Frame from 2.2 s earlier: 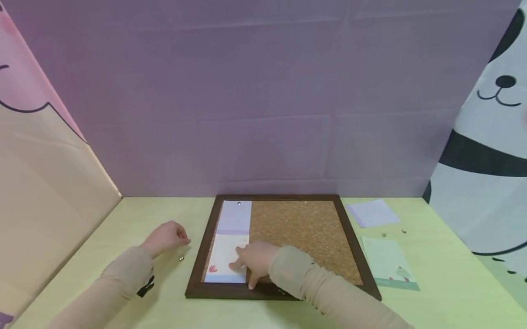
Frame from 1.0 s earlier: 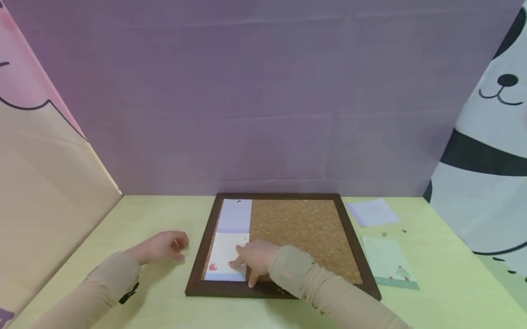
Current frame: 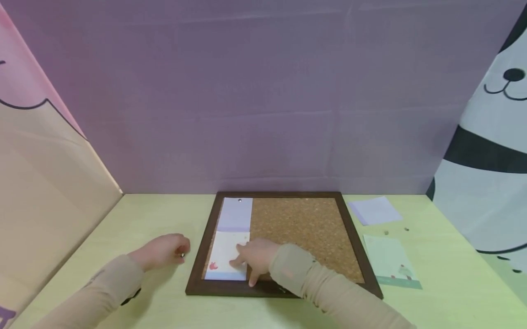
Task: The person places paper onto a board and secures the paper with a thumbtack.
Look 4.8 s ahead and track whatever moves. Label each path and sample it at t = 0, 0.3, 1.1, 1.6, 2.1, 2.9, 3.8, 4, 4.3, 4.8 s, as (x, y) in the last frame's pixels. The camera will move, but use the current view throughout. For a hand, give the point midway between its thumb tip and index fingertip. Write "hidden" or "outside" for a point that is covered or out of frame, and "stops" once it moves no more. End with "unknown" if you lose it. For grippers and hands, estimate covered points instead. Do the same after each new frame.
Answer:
silver thumbtack: (182, 255) (183, 255) (184, 251) hidden hidden hidden hidden hidden (206, 235) (219, 234)
left hand: (186, 259) (186, 257) (182, 253) (177, 253) (177, 250) (190, 245) (200, 239) (202, 239) (210, 236) (221, 234)

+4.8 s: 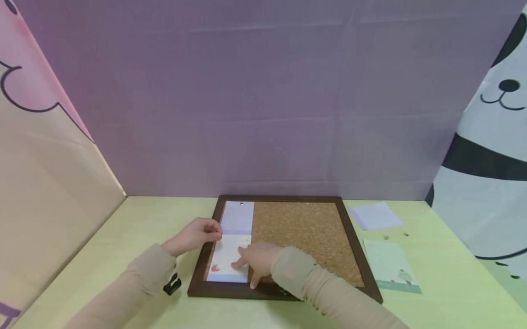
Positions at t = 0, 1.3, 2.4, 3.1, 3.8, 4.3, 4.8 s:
silver thumbtack: (221, 236) (235, 239) hidden hidden hidden hidden hidden
left hand: (223, 236) (236, 239) stops

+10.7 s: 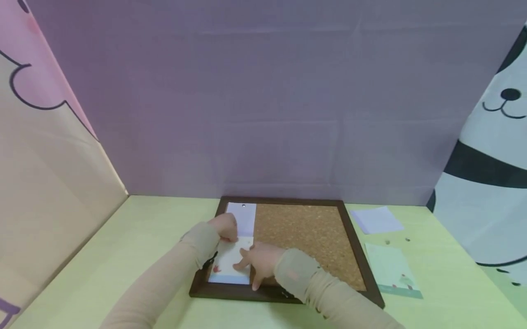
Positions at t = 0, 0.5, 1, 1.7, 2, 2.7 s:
left hand: (234, 238) (237, 236) (244, 230) (247, 232) (247, 233) (244, 241)
right hand: (244, 278) (244, 279) (244, 278) (247, 279) (250, 277) (268, 268)

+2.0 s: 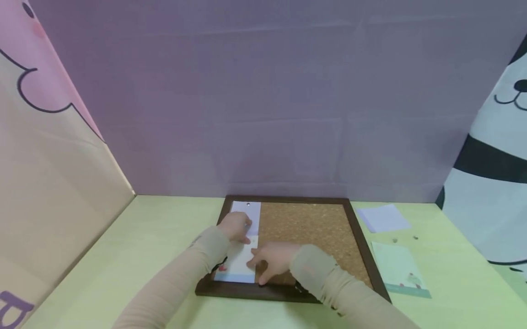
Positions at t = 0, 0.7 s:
right hand: (254, 276) (272, 267)

